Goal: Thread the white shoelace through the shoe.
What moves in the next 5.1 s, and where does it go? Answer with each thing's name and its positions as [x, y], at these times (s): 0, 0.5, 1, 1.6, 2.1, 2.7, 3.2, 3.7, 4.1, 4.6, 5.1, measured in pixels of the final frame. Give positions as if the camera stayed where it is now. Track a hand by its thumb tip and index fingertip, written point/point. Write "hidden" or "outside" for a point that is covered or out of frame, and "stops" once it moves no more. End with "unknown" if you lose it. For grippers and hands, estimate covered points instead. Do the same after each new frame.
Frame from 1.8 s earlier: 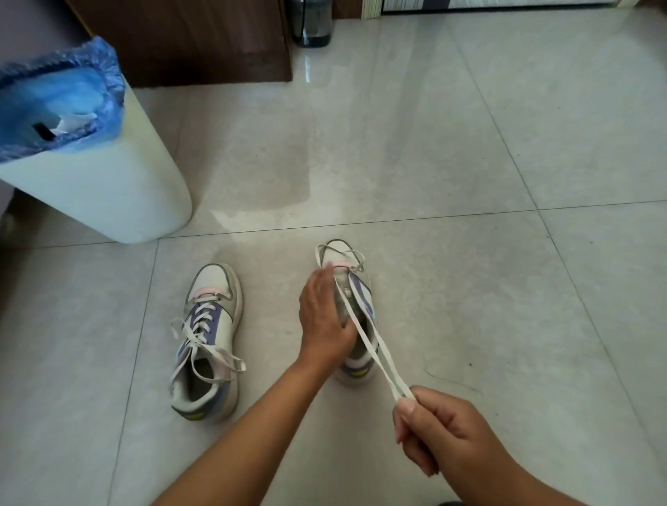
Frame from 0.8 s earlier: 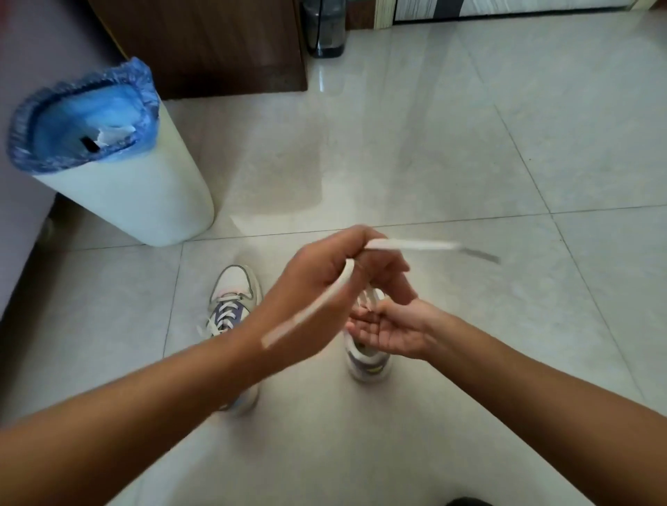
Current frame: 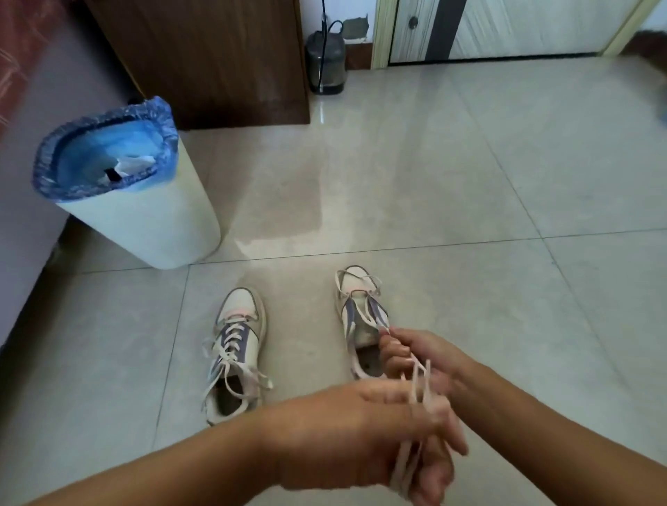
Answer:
white shoelace: [404, 353] [381, 339] [386, 379] [412, 356] [402, 375] [397, 377] [396, 400] [371, 414] [373, 352] [366, 349] [364, 337]
white and purple sneaker: [363, 323] [367, 325] [369, 331] [369, 335] [369, 342] [372, 336] [369, 373] [369, 373] [369, 373] [369, 373] [387, 366]
left hand: [459, 400]/[469, 436] [374, 337]/[342, 310] [402, 343]/[353, 313] [394, 349]/[352, 314] [369, 339]/[345, 327] [402, 343]/[356, 305] [383, 334]/[380, 374] [364, 397]/[355, 416] [281, 361]/[278, 361] [353, 338]/[332, 354] [354, 335]/[353, 351]
right hand: [377, 340]/[383, 338] [382, 355]/[371, 371] [394, 423]/[390, 464] [425, 395]/[412, 395] [414, 414]/[403, 413] [414, 422]/[406, 449] [414, 457]/[395, 407] [403, 464]/[397, 498] [554, 357]/[547, 391] [367, 347]/[381, 340] [395, 340]/[389, 320]

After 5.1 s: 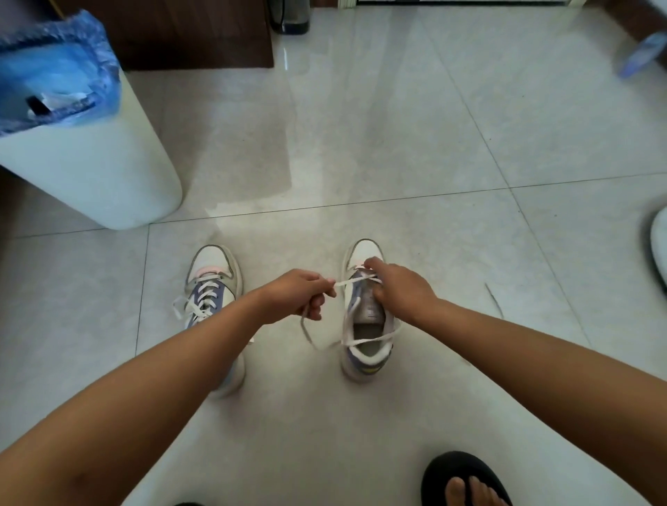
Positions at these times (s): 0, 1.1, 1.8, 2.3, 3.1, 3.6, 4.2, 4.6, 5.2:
white shoelace: [344, 284] [374, 256] [357, 273] [336, 270] [333, 268] [329, 274] [383, 322] [369, 307] [366, 305]
white and purple sneaker: [367, 310] [363, 303] [363, 303] [363, 298] [363, 299] [357, 300] stops
left hand: [334, 281]/[334, 297] [261, 260]/[265, 275] [261, 269]/[266, 276] [332, 261]/[335, 264] [346, 274]/[347, 275] [346, 308]/[316, 289] [350, 298]/[316, 291] [331, 265]/[327, 274] [326, 237]/[332, 256]
right hand: [374, 285]/[367, 266] [405, 230]/[405, 230] [337, 241]/[335, 227] [357, 272]/[355, 272] [353, 273]/[351, 269] [366, 290]/[361, 287] [468, 415]/[449, 373] [372, 316]/[385, 316] [389, 333]/[402, 340]

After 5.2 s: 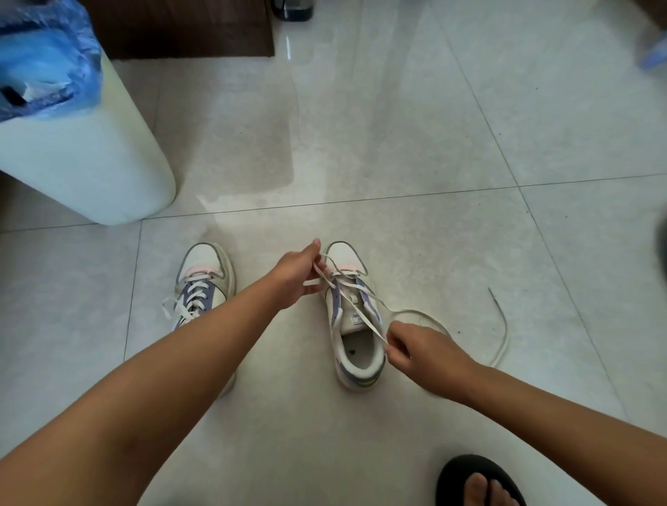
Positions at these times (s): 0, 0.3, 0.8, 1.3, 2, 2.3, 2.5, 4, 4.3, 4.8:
white shoelace: [360, 311] [363, 321] [372, 333] [364, 325] [363, 298] [382, 279] [409, 277] [346, 244] [346, 247] [347, 250]
left hand: [321, 239]/[326, 258] [347, 326]/[326, 321] [333, 304]/[318, 310] [340, 302]/[323, 308] [329, 306]/[314, 310] [364, 271]/[345, 253] [438, 245]/[430, 275] [383, 188]/[365, 211] [390, 187]/[370, 211] [378, 192]/[372, 212]
right hand: [383, 342]/[395, 349] [376, 348]/[388, 354] [433, 443]/[455, 446] [352, 364]/[365, 360] [382, 285]/[387, 299] [425, 274]/[427, 295] [424, 260]/[426, 281] [518, 264]/[509, 269] [531, 262]/[527, 265] [543, 255]/[537, 253]

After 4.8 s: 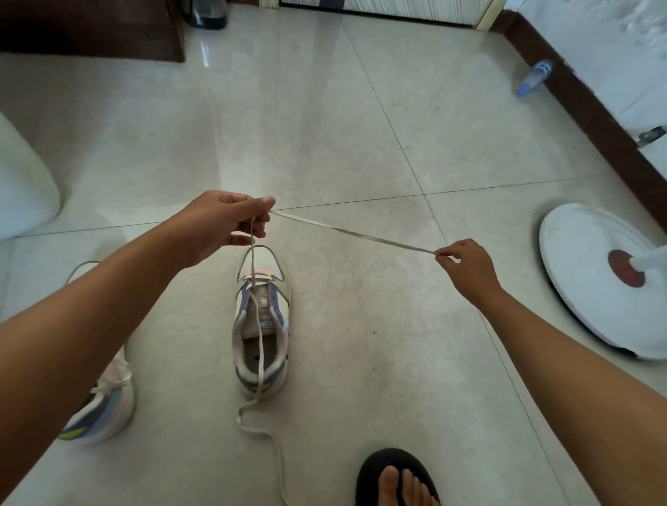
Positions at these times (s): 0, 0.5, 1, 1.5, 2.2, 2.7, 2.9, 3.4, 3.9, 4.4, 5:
white shoelace: [254, 261] [276, 281] [260, 259] [254, 256] [277, 287] [280, 283] [280, 282] [272, 279] [260, 294] [255, 332] [275, 281]
left hand: [273, 202]/[269, 221] [324, 236]/[317, 256] [296, 213]/[289, 236] [277, 194]/[273, 216] [268, 246]/[268, 256] [256, 279]/[252, 283] [261, 294]/[254, 291] [268, 283]/[268, 279] [251, 295]/[248, 299] [111, 460]/[124, 432] [258, 303]/[253, 291]
right hand: [438, 255]/[435, 253] [320, 268]/[318, 236] [395, 228]/[386, 230] [430, 255]/[431, 261] [301, 291]/[309, 280] [284, 286]/[291, 275] [278, 287]/[284, 277] [273, 289]/[275, 281] [270, 313]/[289, 295] [264, 309]/[284, 298] [296, 272]/[295, 267]

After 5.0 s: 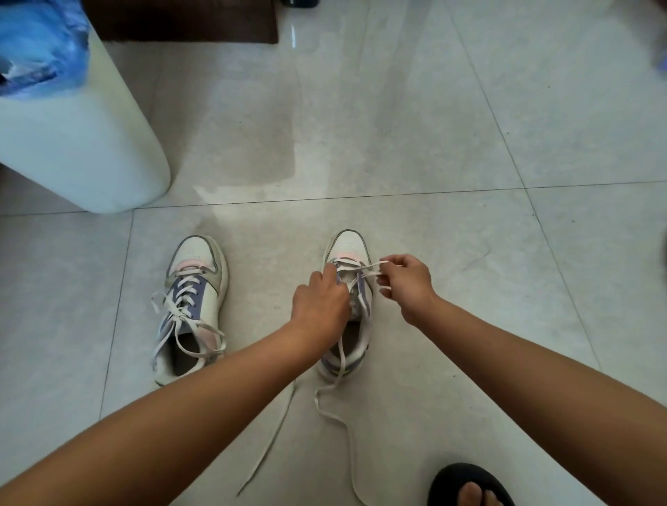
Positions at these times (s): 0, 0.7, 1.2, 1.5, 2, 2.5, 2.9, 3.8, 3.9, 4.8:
white shoelace: [360, 271] [335, 322] [333, 320] [340, 317] [346, 315] [345, 317] [343, 317] [340, 321] [341, 321] [344, 327]
left hand: [343, 292]/[337, 279] [303, 373]/[286, 377] [295, 360]/[273, 365] [340, 272]/[325, 264] [339, 269]/[330, 262] [337, 271]/[329, 265] [337, 275]/[329, 267] [339, 277]/[330, 275] [334, 277]/[324, 272] [334, 296]/[327, 305]
right hand: [382, 264]/[382, 259] [360, 298]/[364, 267] [357, 284]/[361, 271] [352, 270]/[355, 269] [368, 271]/[369, 274] [360, 268]/[352, 268] [357, 271]/[355, 271] [355, 267]/[360, 268] [356, 273]/[361, 275] [343, 291]/[343, 260]

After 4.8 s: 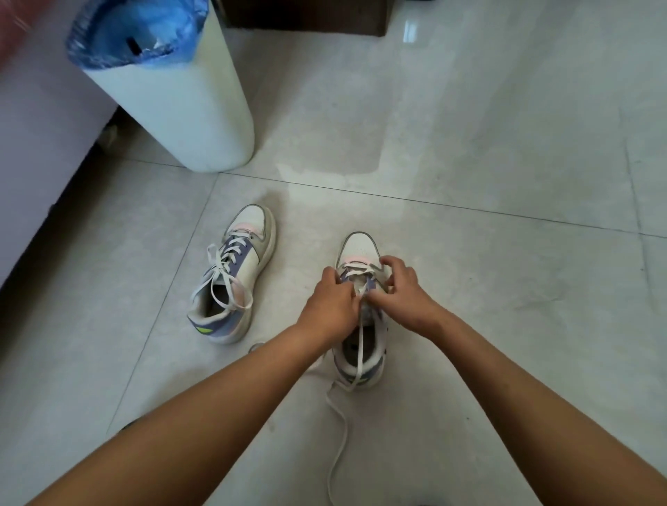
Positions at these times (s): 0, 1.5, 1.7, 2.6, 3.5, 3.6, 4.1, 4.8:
white shoelace: [359, 323] [368, 267] [364, 276] [365, 272] [367, 276] [366, 276] [374, 281] [383, 317]
white and purple sneaker: [361, 308] [385, 299] [385, 299] [386, 299] [387, 298] [388, 298] [385, 299] [379, 297]
left hand: [356, 290]/[348, 298] [267, 307]/[274, 328] [242, 345]/[250, 364] [351, 264]/[352, 257] [362, 270]/[363, 260] [365, 270]/[365, 260] [378, 304]/[356, 278] [370, 290]/[357, 285]
right hand: [367, 288]/[378, 259] [443, 238]/[434, 240] [430, 236]/[423, 236] [378, 281]/[382, 270] [380, 280]/[382, 268] [379, 279]/[382, 268] [387, 278]/[386, 278] [426, 363]/[429, 340]

